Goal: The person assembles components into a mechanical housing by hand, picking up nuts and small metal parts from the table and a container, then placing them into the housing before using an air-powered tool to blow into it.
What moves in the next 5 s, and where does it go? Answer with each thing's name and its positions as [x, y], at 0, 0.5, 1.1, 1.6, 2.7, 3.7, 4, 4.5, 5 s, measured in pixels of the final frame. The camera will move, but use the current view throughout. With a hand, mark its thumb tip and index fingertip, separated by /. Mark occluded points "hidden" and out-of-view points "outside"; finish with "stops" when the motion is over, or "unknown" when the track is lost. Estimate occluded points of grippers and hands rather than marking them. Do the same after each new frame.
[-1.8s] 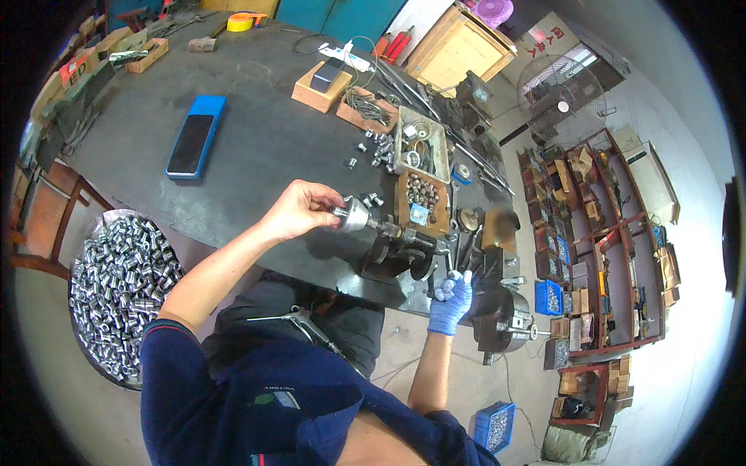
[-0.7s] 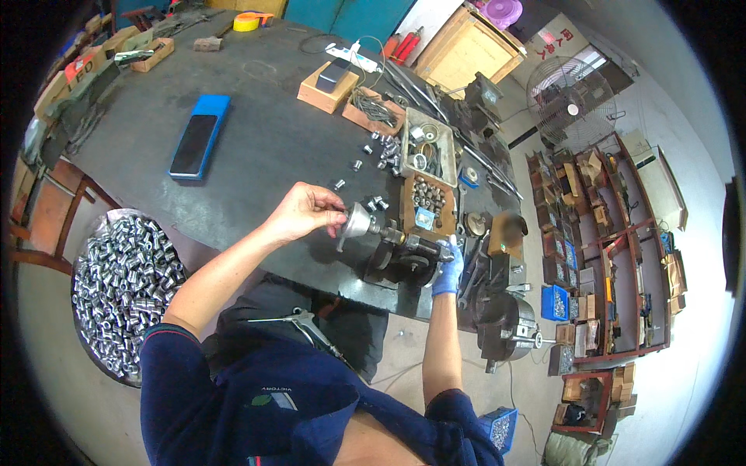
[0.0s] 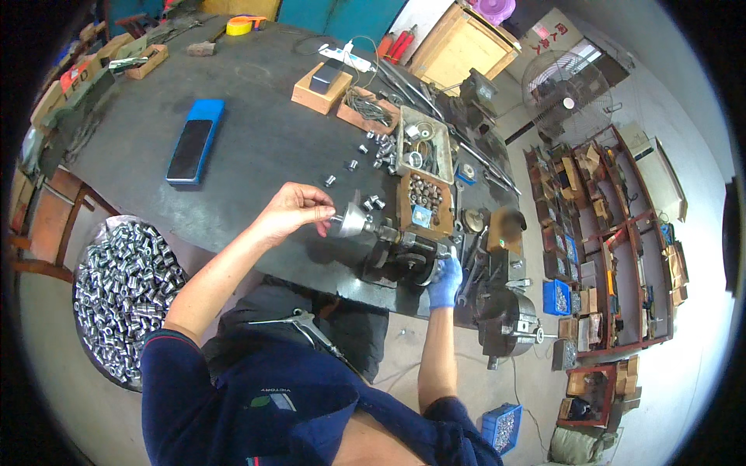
conical metal chuck on spindle: [353, 220] [352, 221] [351, 221] [351, 221] [373, 215] [363, 218] [360, 216] [357, 218] [352, 219]
hand crank handle: [441, 263] [459, 279] [437, 273] [439, 279] [454, 254] [437, 272] [462, 232] [447, 285] [445, 282]
small silver metal fitting: [330, 181] [330, 181] [336, 180] [328, 213] [334, 221] [333, 222] [225, 224] hidden hidden
left hand: [333, 213]/[333, 211] [131, 267]/[125, 260] [333, 187]/[333, 181] [326, 211]/[328, 205] [345, 224]/[352, 213] [343, 211]/[344, 214] [243, 214]/[243, 210] [162, 249]/[150, 234] [163, 254]/[156, 240]
right hand: [455, 252]/[445, 254] [499, 277]/[481, 270] [455, 266]/[444, 268] [460, 271]/[446, 272] [466, 237]/[451, 236] [458, 257]/[446, 254] [489, 219]/[476, 224] [475, 274]/[458, 275] [469, 273]/[453, 271]

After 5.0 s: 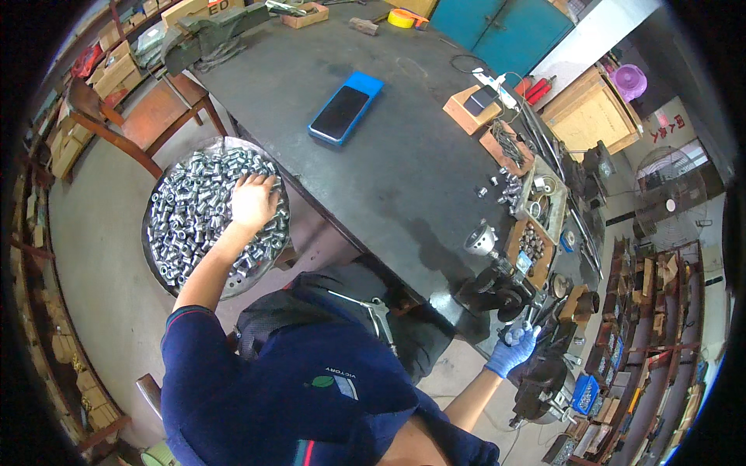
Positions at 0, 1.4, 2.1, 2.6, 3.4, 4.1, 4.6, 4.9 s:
hand crank handle: [518, 330] [511, 330] [514, 333] [512, 330] [514, 332] [526, 334] [549, 300] [524, 305]
small silver metal fitting: hidden hidden hidden hidden [448, 224] [469, 233] stops
left hand: [276, 192]/[274, 177] [220, 177]/[214, 173] [474, 248]/[480, 240] [427, 223]/[431, 217] [450, 222]/[452, 220] [463, 240]/[471, 229] stops
right hand: [541, 330]/[528, 323] [537, 328]/[526, 325] [531, 332]/[521, 328] [534, 333]/[521, 329] [536, 332]/[524, 328] [550, 336]/[535, 329] [581, 296]/[567, 291] [540, 296]/[534, 290]

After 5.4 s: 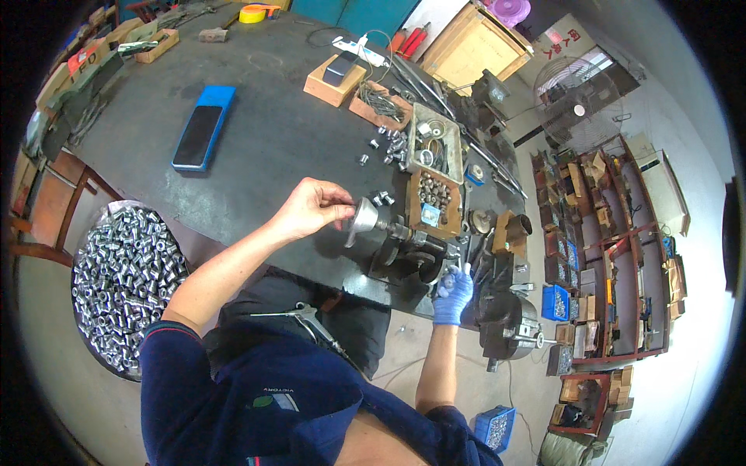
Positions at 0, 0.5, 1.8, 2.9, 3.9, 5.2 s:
hand crank handle: [450, 277] [475, 247] [447, 268] [446, 279] [457, 243] [450, 248]
small silver metal fitting: [378, 200] [378, 200] [378, 200] [339, 204] [352, 210] [348, 208]
left hand: [351, 213]/[352, 207] [352, 200]/[342, 219] [331, 198]/[313, 196] [336, 205]/[340, 198] [347, 220]/[353, 205] [347, 197]/[333, 216]
right hand: [467, 264]/[453, 265] [508, 240]/[493, 237] [464, 260]/[453, 264] [470, 270]/[454, 270] [480, 227]/[467, 228] [469, 233]/[461, 237]

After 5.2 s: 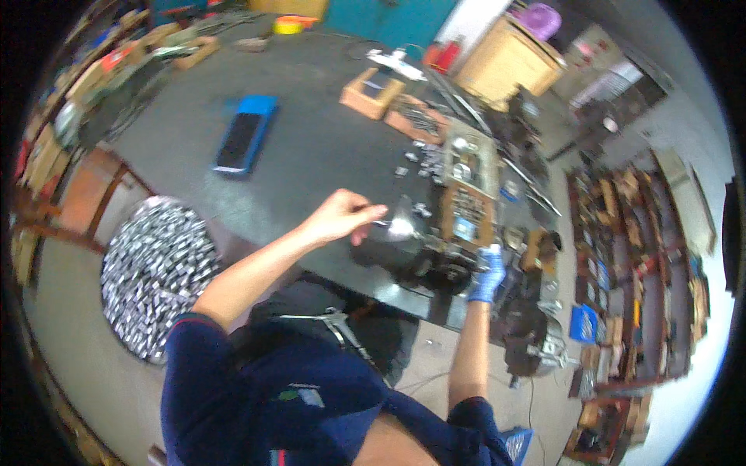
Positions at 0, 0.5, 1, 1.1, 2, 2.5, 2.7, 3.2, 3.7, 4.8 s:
hand crank handle: [481, 263] [491, 305] [471, 289] [472, 290] [476, 293] [489, 301] [501, 291] [480, 262] [500, 295] [476, 289]
small silver metal fitting: [418, 207] [418, 207] [418, 207] [417, 209] [386, 219] stops
left hand: [382, 210]/[368, 227] [163, 244]/[151, 244] [393, 212]/[400, 203] [408, 216]/[415, 207] [381, 223]/[387, 213] [382, 229]/[388, 217] [380, 230]/[387, 218] [387, 225]/[391, 218] [379, 213]/[381, 204] [387, 207]/[378, 229]
right hand: [500, 249]/[492, 253] [518, 298]/[505, 298] [491, 282]/[480, 283] [491, 285]/[479, 284] [497, 288]/[485, 287] [515, 294]/[500, 292] [535, 278]/[514, 278] [501, 250]/[490, 254] [533, 285]/[513, 283] [497, 275]/[486, 276]

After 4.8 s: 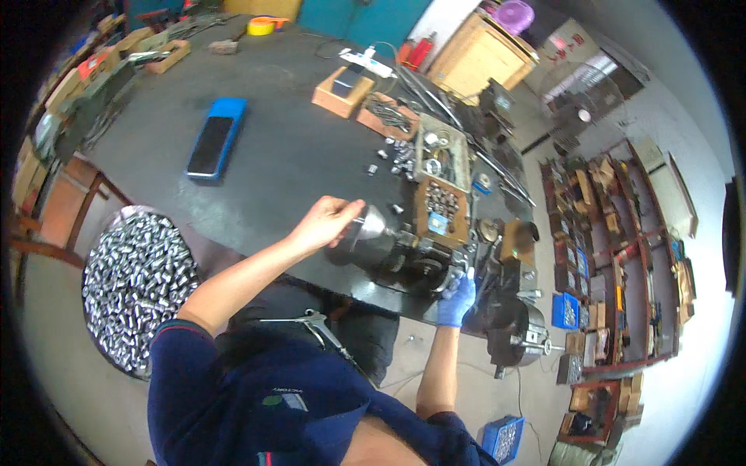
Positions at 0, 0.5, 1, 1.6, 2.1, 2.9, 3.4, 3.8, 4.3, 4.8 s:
hand crank handle: [453, 282] [482, 270] [452, 286] [447, 289] [448, 289] [453, 287] [465, 295] [479, 283] [461, 258] [452, 274]
small silver metal fitting: [359, 219] [359, 219] [288, 221] hidden hidden hidden hidden hidden hidden hidden
small silver metal fitting: [397, 209] [397, 209] [397, 209] [397, 209] [401, 209] [361, 218] stops
left hand: [360, 203]/[352, 227] [364, 206]/[362, 219] [287, 212]/[287, 214] [229, 216]/[234, 203] [398, 220]/[398, 207] [356, 217]/[362, 212] [355, 223]/[362, 216] [356, 227]/[364, 213] [358, 229]/[364, 212] [360, 221]/[361, 218]
right hand: [474, 267]/[463, 269] [519, 262]/[503, 260] [478, 277]/[464, 277] [468, 284]/[457, 280] [470, 286]/[459, 281] [477, 279]/[464, 279] [489, 290]/[474, 287] [510, 269]/[490, 268] [476, 242]/[465, 243] [470, 259]/[459, 259]

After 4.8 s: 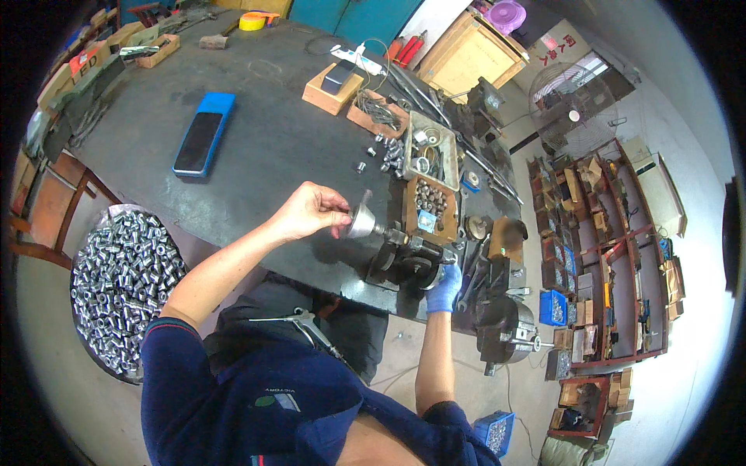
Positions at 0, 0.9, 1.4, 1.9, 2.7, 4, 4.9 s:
hand crank handle: [441, 270] [446, 260] [454, 295] [434, 274] [439, 277] [444, 257] [443, 274]
small silver metal fitting: [360, 167] [360, 167] [360, 167] [360, 167] [337, 204] [347, 216] [347, 217]
left hand: [349, 218]/[350, 215] [344, 200]/[332, 220] [140, 247]/[129, 252] [342, 171]/[344, 167] [335, 200]/[340, 196] [342, 224]/[348, 211] [350, 204]/[333, 224]
right hand: [459, 256]/[448, 255] [463, 245]/[451, 247] [485, 288]/[472, 284] [459, 267]/[446, 265] [460, 269]/[448, 261] [455, 241]/[445, 241] [462, 262]/[452, 264]

